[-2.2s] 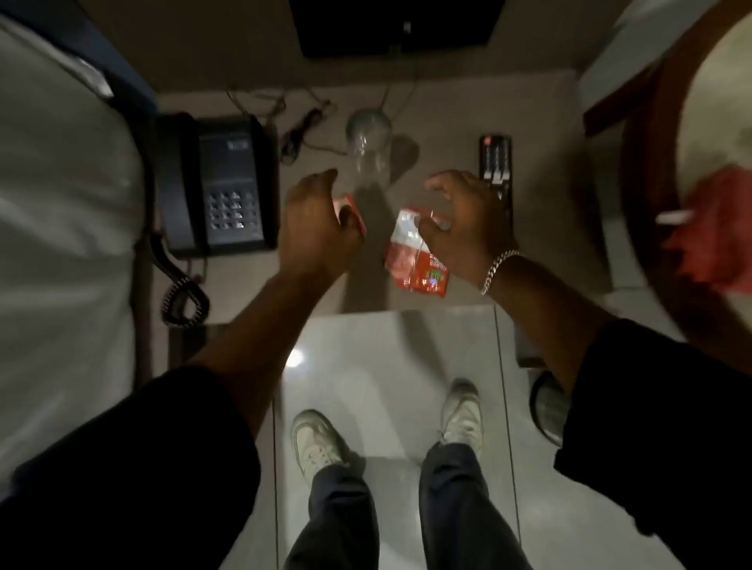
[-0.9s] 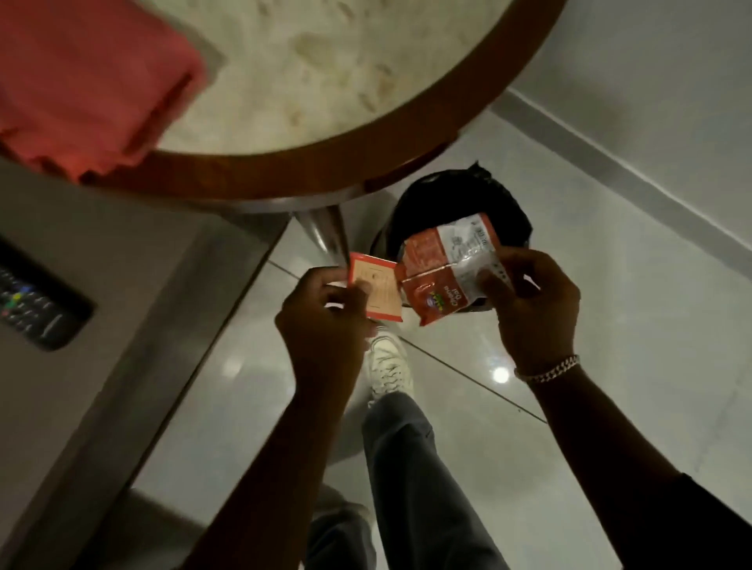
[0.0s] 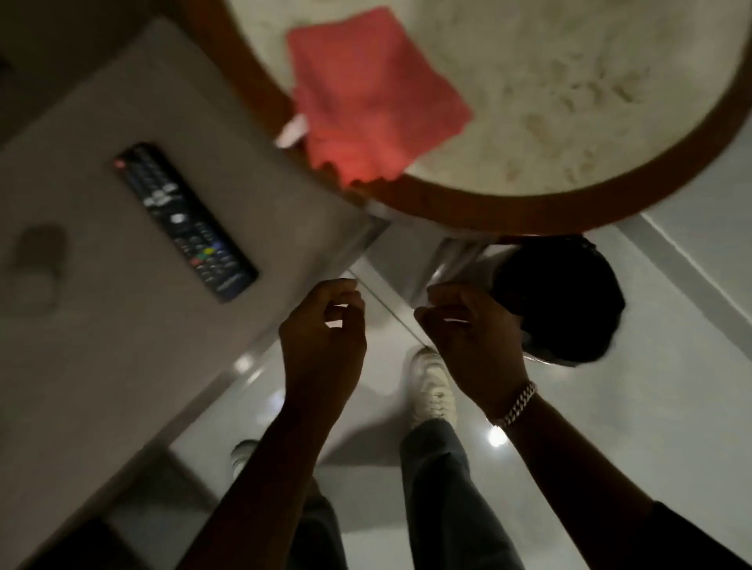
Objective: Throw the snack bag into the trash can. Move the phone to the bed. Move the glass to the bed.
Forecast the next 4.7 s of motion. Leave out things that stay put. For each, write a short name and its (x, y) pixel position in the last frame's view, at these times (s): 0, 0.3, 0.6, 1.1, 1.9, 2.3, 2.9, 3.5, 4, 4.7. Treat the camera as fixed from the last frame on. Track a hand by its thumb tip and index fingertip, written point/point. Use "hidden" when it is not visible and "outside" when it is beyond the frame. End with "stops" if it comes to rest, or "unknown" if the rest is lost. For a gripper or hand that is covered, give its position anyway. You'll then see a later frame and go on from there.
left hand: (355, 297)/(359, 286) outside outside outside unknown
right hand: (418, 310)/(429, 293) (98, 359)/(93, 338) outside outside unknown

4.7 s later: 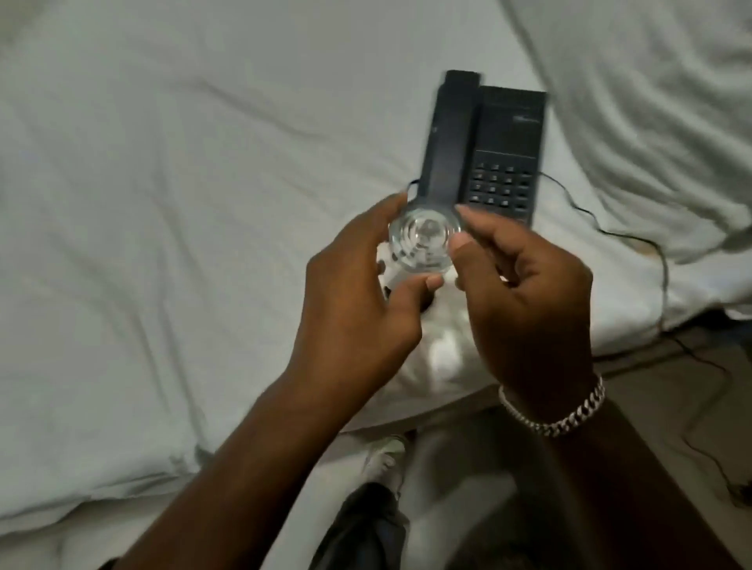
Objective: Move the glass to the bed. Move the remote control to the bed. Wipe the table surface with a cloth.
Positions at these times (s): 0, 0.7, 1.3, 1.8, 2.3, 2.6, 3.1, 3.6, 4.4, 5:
clear drinking glass: (425, 237) (348, 211) (348, 211) (348, 211) (348, 211) (348, 211) (348, 211) (348, 211) (348, 211) hidden
black remote control: outside outside outside outside outside outside (347, 337) (295, 308) (527, 433) hidden
left hand: (431, 266)/(411, 193) (384, 218)/(346, 146) outside outside outside (678, 540)/(728, 535) (340, 368)/(341, 338) (313, 339)/(301, 319) outside/(751, 541) outside
right hand: (454, 228)/(443, 205) (432, 204)/(424, 207) outside outside outside (703, 561)/outside (369, 367)/(369, 332) (330, 323)/(322, 289) (715, 552)/(732, 528) outside

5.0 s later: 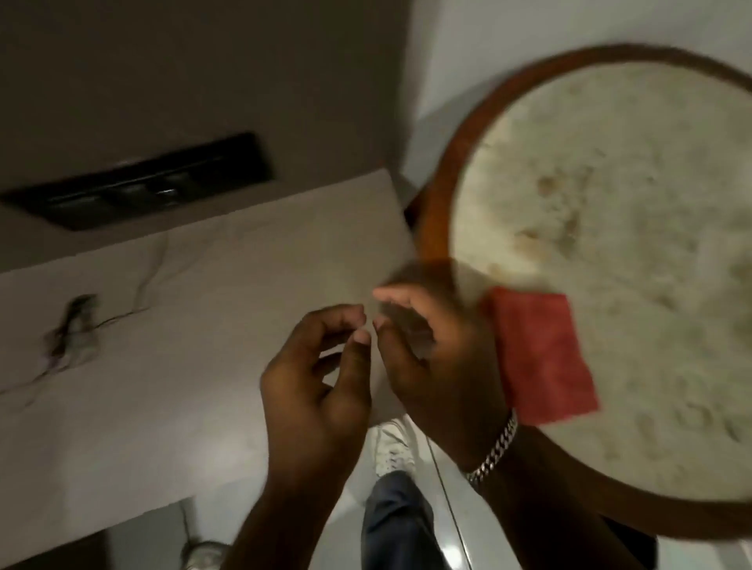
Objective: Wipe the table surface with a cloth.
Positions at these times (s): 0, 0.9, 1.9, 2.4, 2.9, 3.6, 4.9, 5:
red cleaning cloth: (541, 355) (354, 341) (312, 243) (375, 235) (259, 249) (42, 296) (108, 397) (150, 362)
left hand: (376, 329)/(385, 316) (324, 344)/(309, 312) (218, 290)/(185, 254) (234, 266)/(199, 230) (174, 303)/(131, 266) outside (44, 493)/outside (89, 462)/(29, 452)
right hand: (402, 310)/(396, 287) (366, 327)/(352, 298) (289, 252)/(300, 217) (353, 238)/(371, 207) (228, 277)/(236, 232) outside (74, 443)/(66, 397) (125, 401)/(126, 356)

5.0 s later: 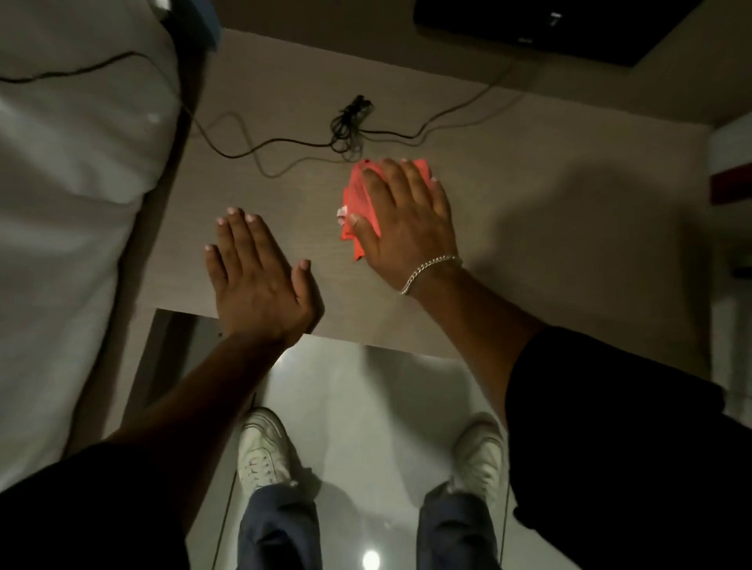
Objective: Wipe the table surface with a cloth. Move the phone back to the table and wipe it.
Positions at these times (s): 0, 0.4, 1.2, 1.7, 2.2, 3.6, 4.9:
red cleaning cloth: (378, 202) (587, 270) (431, 270) (234, 233) (167, 227) (504, 283) hidden
left hand: (308, 261)/(254, 222) (494, 284)/(453, 232) (334, 247)/(317, 208) (321, 226)/(307, 181) (261, 225)/(234, 187) (455, 259)/(451, 220) outside
right hand: (366, 221)/(380, 178) (565, 280)/(593, 245) (389, 272)/(423, 233) (388, 219)/(397, 183) (379, 234)/(398, 193) (501, 295)/(524, 242) outside

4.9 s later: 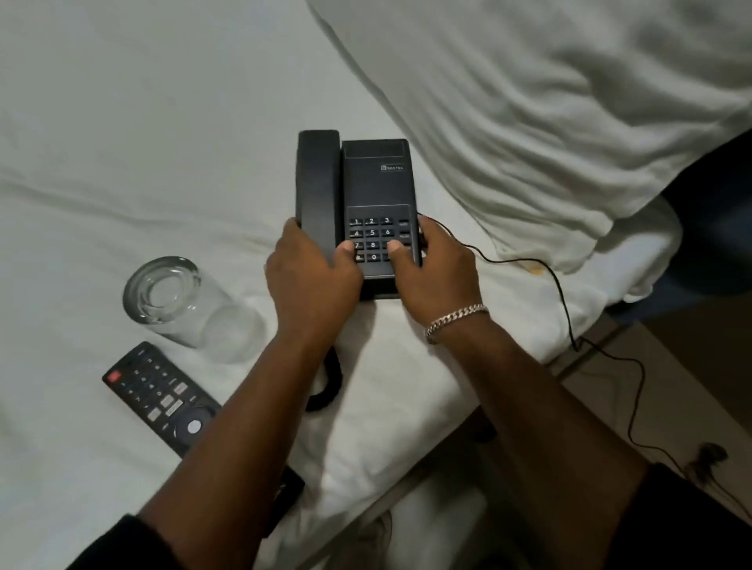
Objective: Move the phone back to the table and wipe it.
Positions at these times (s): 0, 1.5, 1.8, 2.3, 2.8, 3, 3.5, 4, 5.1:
black corded telephone: (356, 214) (634, 462) (649, 434) (649, 440) (644, 431) stops
red cleaning cloth: hidden outside outside outside (653, 427) (684, 385) (704, 406) (697, 401) (653, 454)
left hand: (347, 241)/(318, 230) (631, 490)/(622, 432) (635, 455)/(620, 396) (604, 480)/(600, 411) (609, 467)/(584, 408) (592, 472)/(581, 407) (605, 479)/(579, 403) stops
right hand: (396, 243)/(399, 228) (639, 520)/(653, 505) (654, 487)/(663, 478) outside/(688, 559) (607, 415)/(630, 378) (644, 371)/(664, 347) (670, 401)/(713, 393) (680, 408)/(716, 387) (632, 465)/(641, 427)

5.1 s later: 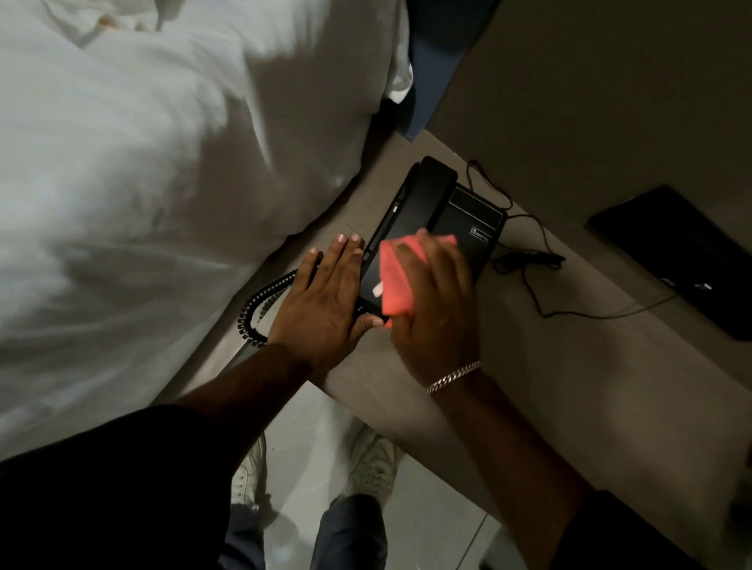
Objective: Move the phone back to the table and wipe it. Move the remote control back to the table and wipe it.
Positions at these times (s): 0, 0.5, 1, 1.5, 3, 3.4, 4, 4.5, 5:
black remote control: hidden hidden outside outside outside (653, 461) (665, 476) (667, 472) (698, 520)
red cleaning cloth: (411, 273) (460, 380) (333, 450) outside outside outside outside outside outside
left hand: (384, 313)/(353, 245) (386, 335)/(349, 253) (231, 391)/(115, 303) outside (658, 494)/(741, 529) (648, 424)/(648, 431) (658, 425)/(646, 426) (645, 432)/(617, 420) (622, 410)/(608, 425)
right hand: (397, 293)/(405, 246) (430, 391)/(474, 349) (317, 466)/(309, 404) outside (728, 554)/(741, 451) outside outside/(682, 565) outside/(664, 543) outside/(641, 531)

